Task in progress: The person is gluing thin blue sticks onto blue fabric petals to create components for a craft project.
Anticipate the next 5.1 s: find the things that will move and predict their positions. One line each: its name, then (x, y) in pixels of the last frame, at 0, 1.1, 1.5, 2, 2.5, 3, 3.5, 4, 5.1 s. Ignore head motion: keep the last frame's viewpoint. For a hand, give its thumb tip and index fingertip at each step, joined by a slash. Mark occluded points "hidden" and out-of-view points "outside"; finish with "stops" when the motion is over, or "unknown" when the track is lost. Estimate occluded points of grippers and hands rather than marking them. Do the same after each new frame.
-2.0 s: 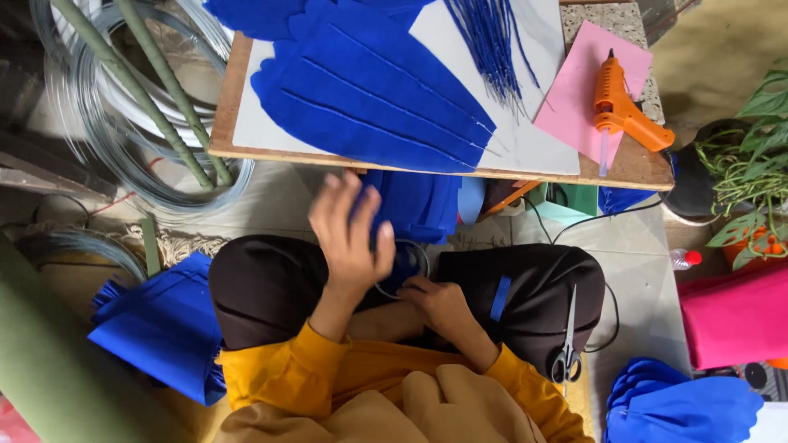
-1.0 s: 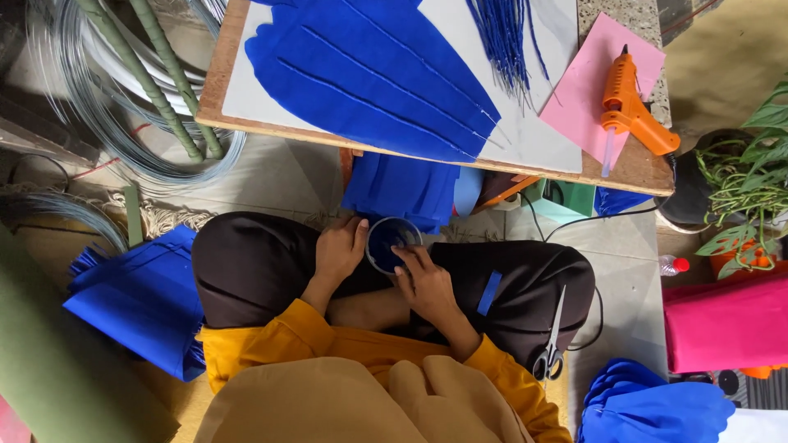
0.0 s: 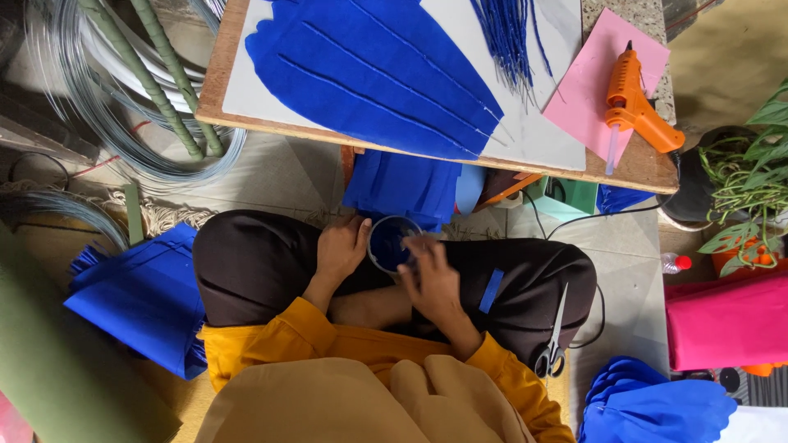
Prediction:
clear plastic jar with blue strips: (393, 244) (386, 250) (386, 250) (380, 255) (383, 248) (426, 282) (418, 321) (736, 287) (613, 241)
round jar lid with green label: hidden hidden (425, 260) (383, 248) (387, 245) (465, 284) (467, 323) outside hidden
left hand: (368, 217)/(362, 231) (360, 240)/(367, 229) (368, 239)/(375, 227) (372, 235)/(378, 226) (368, 231)/(376, 227) (410, 309)/(417, 252) (399, 365)/(423, 281) (409, 288)/(411, 243) (363, 143)/(340, 101)
right hand: (406, 261)/(407, 246) (424, 261)/(425, 248) (445, 253)/(432, 231) (389, 243)/(386, 214) (377, 269)/(379, 217) (436, 302)/(471, 243) (444, 368)/(454, 290) (752, 338)/outside (636, 134)/(665, 82)

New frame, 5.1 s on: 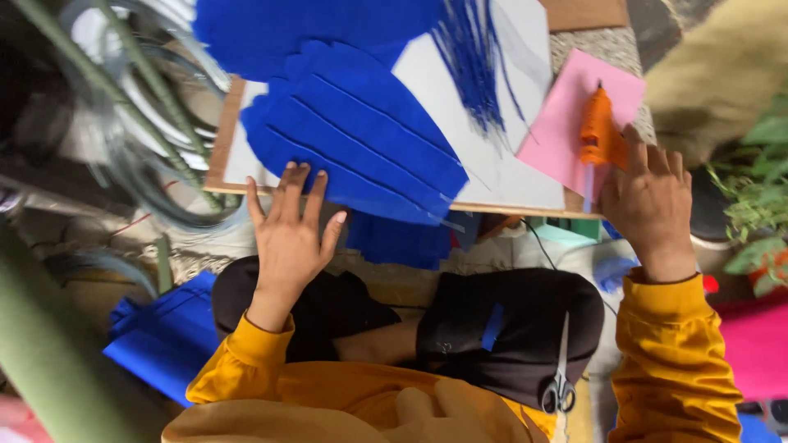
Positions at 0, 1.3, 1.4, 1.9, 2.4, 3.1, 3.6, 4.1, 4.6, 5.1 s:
orange hot glue gun: (601, 135) (617, 134) (615, 133) (611, 137) (597, 141) (599, 148) stops
blue fabric petal: (353, 132) (343, 143) (343, 143) (341, 143) (342, 143) (340, 152) (340, 152) (340, 152) (340, 152) (348, 155)
thin blue stick: (388, 117) (388, 117) (388, 117) (388, 117) (388, 117) (380, 130) (399, 130) (372, 175) (375, 173) (384, 137)
left hand: (345, 210)/(324, 174) (301, 197)/(291, 171) (301, 197)/(291, 172) (300, 199)/(290, 176) (300, 201)/(290, 175) (314, 249)/(311, 224) (387, 279)/(396, 264) (415, 266)/(421, 264) (409, 265)/(413, 260) (370, 141)/(351, 112)
right hand: (615, 174)/(634, 126) (624, 157)/(642, 121) (622, 155)/(641, 120) (616, 159)/(639, 119) (616, 173)/(632, 121) (469, 186)/(473, 171) (476, 209)/(474, 213) (425, 278)/(420, 274) (429, 272)/(424, 267) (457, 206)/(443, 202)

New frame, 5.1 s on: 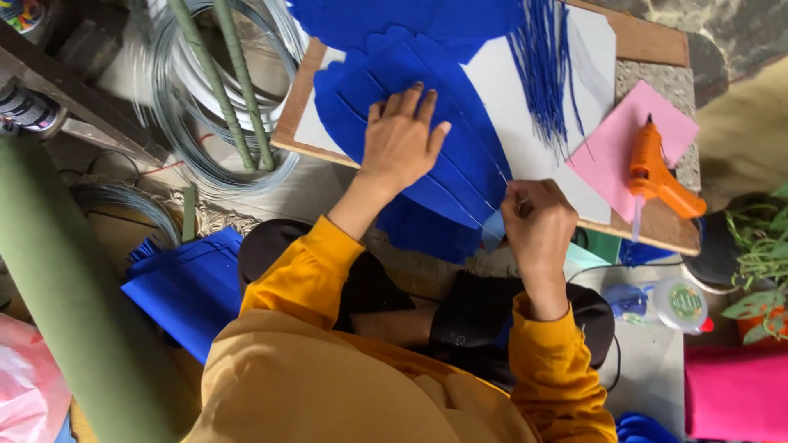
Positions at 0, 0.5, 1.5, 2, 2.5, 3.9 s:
left hand: (448, 123)/(431, 92) (456, 116)/(435, 85) (444, 111)/(434, 86) (453, 116)/(433, 89) (464, 119)/(433, 91) (464, 120)/(433, 89)
right hand: (520, 199)/(509, 193) (512, 201)/(505, 196) (530, 207)/(523, 199) (511, 209)/(512, 202) (513, 215)/(512, 213) (529, 218)/(529, 213)

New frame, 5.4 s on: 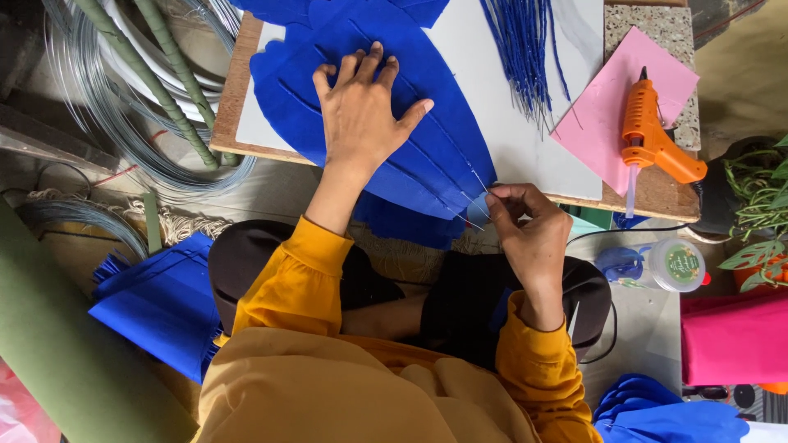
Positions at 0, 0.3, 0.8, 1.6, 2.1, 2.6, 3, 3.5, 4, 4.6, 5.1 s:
clear plastic jar with blue strips: (634, 265) (634, 265) (634, 265) (634, 265) (634, 265) (634, 265) (565, 360) (384, 385) (366, 366) (378, 382) (457, 298)
round jar lid with green label: (681, 265) (681, 265) (681, 265) (681, 265) (681, 265) (685, 254) (668, 396) (441, 401) (530, 378) (522, 384) (522, 384)
blue fabric petal: (382, 111) (382, 110) (382, 112) (396, 124) stops
thin blue stick: (430, 116) (432, 116) (431, 117) (491, 80) (498, 124) (504, 166) (469, 228) (457, 271) (412, 223) (448, 264) (380, 193)
left hand: (430, 99)/(391, 63) (431, 98)/(390, 64) (431, 99)/(391, 62) (420, 107)/(426, 88) (501, 260)/(507, 250) (498, 283)/(506, 284) (448, 314)/(453, 326) (392, 341)/(387, 356) (359, 320)/(365, 338) (384, 340)/(389, 352) (372, 293)/(392, 295)
right hand: (489, 198)/(493, 193) (487, 195)/(489, 192) (488, 195)/(489, 191) (526, 198)/(526, 203) (611, 319)/(615, 305) (651, 248)/(718, 238) (635, 419)/(674, 356) outside/(428, 384) (505, 393)/(528, 351) (432, 367)/(417, 346) (508, 312)/(503, 292)

